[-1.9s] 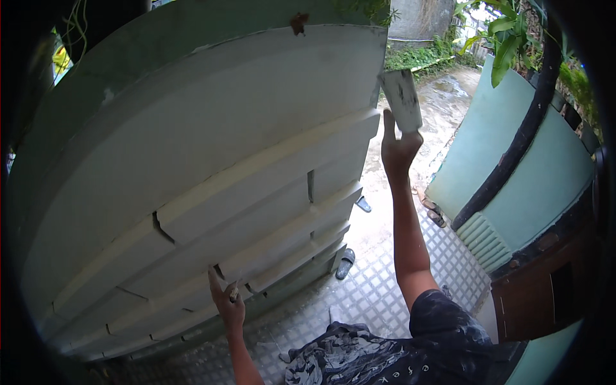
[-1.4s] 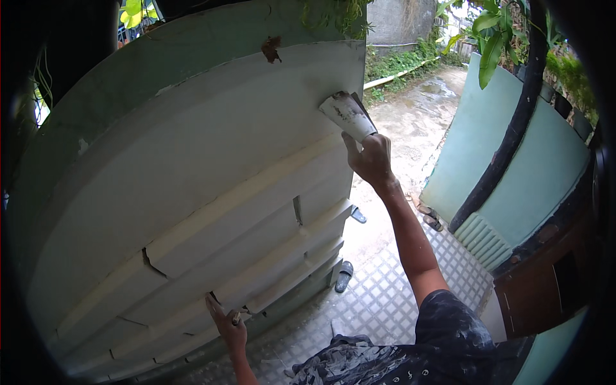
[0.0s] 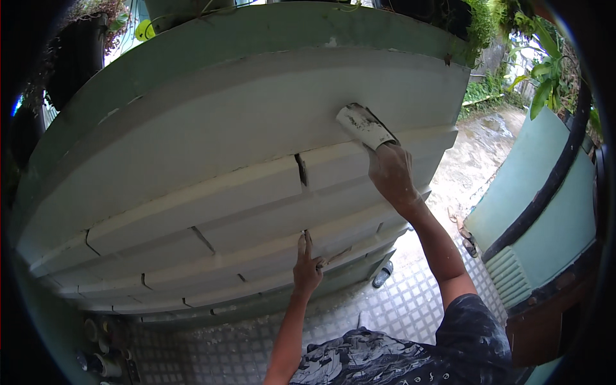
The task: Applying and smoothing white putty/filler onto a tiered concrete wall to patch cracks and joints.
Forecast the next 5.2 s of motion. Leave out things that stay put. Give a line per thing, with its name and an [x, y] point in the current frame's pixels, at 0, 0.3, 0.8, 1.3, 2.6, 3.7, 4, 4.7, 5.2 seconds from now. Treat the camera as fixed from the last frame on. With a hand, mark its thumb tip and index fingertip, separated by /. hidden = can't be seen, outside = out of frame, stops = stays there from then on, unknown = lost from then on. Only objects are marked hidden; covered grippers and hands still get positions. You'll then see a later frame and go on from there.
wide flexible putty spreader sheet: [367, 126] [355, 86] [319, 94] [317, 97] [348, 138] [470, 141] [464, 140] [461, 152] [442, 165]
narrow putty knife: [332, 259] [335, 259] [334, 259] [334, 258] [331, 259] [326, 262] [319, 265] stops
left hand: [317, 264]/[323, 259] [319, 263]/[326, 256] [318, 264]/[326, 257] [318, 264]/[326, 259] [320, 264]/[325, 262] [313, 265]/[317, 263] [311, 266]/[314, 265] [309, 264]/[310, 265] [314, 263]/[319, 263]
right hand: [380, 144]/[381, 151] [355, 127]/[353, 132] [326, 126]/[321, 122] [320, 133]/[317, 133] [358, 163]/[362, 169] [459, 156]/[460, 156] [461, 150]/[463, 145] [455, 158]/[458, 161] [440, 163]/[438, 162]

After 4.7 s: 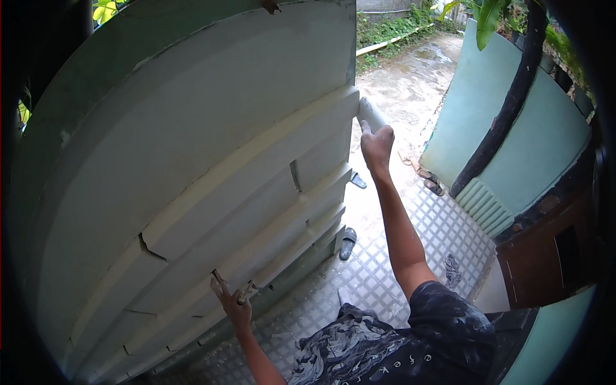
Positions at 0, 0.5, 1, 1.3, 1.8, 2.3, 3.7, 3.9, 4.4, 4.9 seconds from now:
wide flexible putty spreader sheet: [372, 115] [344, 144] [246, 221] [198, 261] [207, 260] [195, 213] [380, 118] [371, 117] [170, 258] [160, 298]
narrow putty knife: [246, 293] [247, 292] [249, 293] [251, 291] [255, 287] [252, 289] [255, 324] [248, 334] [231, 360] [219, 384]
left hand: [238, 295]/[240, 295] [242, 294]/[247, 292] [243, 295]/[247, 292] [246, 292]/[248, 286] [245, 294]/[248, 289] [244, 293]/[248, 291] [268, 322]/[266, 318] [260, 328]/[261, 325] [246, 356]/[242, 351] [237, 379]/[230, 375]
right hand: [365, 126]/[371, 127] [340, 144]/[339, 140] [236, 221]/[237, 215] [197, 269]/[195, 263] [217, 264]/[214, 254] [219, 243]/[208, 234] [363, 126]/[373, 128] [354, 127]/[361, 140] [196, 293]/[186, 286] [173, 301]/[167, 292]

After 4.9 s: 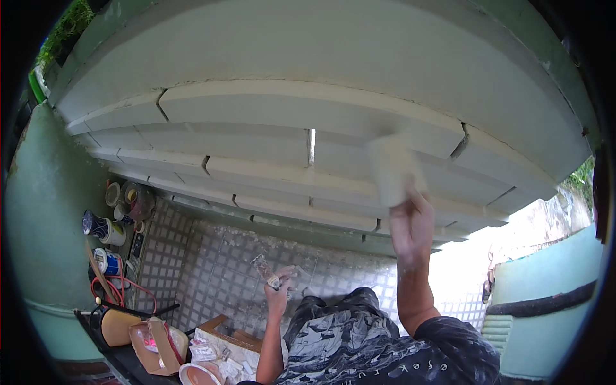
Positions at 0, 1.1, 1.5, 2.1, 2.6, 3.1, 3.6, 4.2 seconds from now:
wide flexible putty spreader sheet: [397, 169] [524, 204] [532, 197] [555, 206] [589, 186] [558, 228] [503, 238] [511, 243]
narrow putty knife: [267, 272] [304, 261] [330, 261] [366, 249] [399, 249] [380, 243] [368, 244] [357, 250]
left hand: [290, 282]/[290, 274] [321, 276]/[323, 271] [344, 276]/[347, 272] [379, 265]/[381, 260] [407, 265]/[410, 262] [395, 259]/[395, 253] [382, 260]/[381, 254] [373, 266]/[372, 261]
right hand: [418, 185]/[413, 174] [502, 199]/[502, 198] [513, 202]/[517, 201] [548, 209]/[545, 211] [578, 187]/[577, 187] [551, 225]/[547, 227] [495, 242]/[490, 246] [500, 247]/[498, 249]

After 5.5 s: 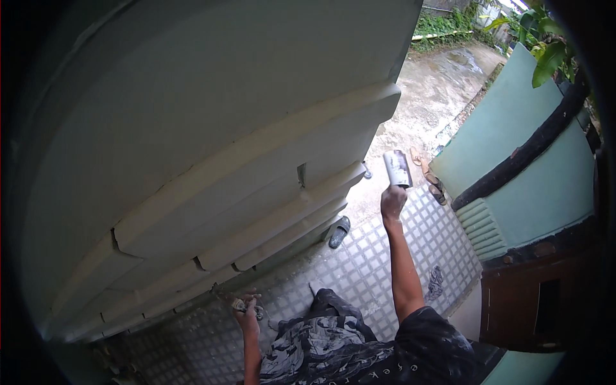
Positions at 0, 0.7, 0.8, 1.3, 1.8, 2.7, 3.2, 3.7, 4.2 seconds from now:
wide flexible putty spreader sheet: [398, 169] [393, 173] [373, 175] [356, 203] [349, 205] [231, 288] [233, 251] [368, 172] [404, 166]
narrow putty knife: [228, 298] [236, 297] [234, 298] [235, 291] [240, 292] [202, 336] [192, 334] [192, 329] [208, 322]
left hand: [253, 299]/[249, 297] [262, 298]/[258, 296] [260, 296]/[255, 295] [261, 291]/[255, 290] [266, 292]/[262, 291] [224, 335]/[220, 333] [214, 337]/[209, 336] [215, 328]/[210, 327] [231, 321]/[226, 318]
right hand: [388, 190]/[386, 193] [386, 183]/[386, 188] [371, 185]/[374, 191] [357, 205]/[359, 210] [351, 212]/[348, 211] [242, 290]/[237, 284] [238, 272]/[230, 262] [366, 189]/[364, 187] [394, 180]/[392, 182]

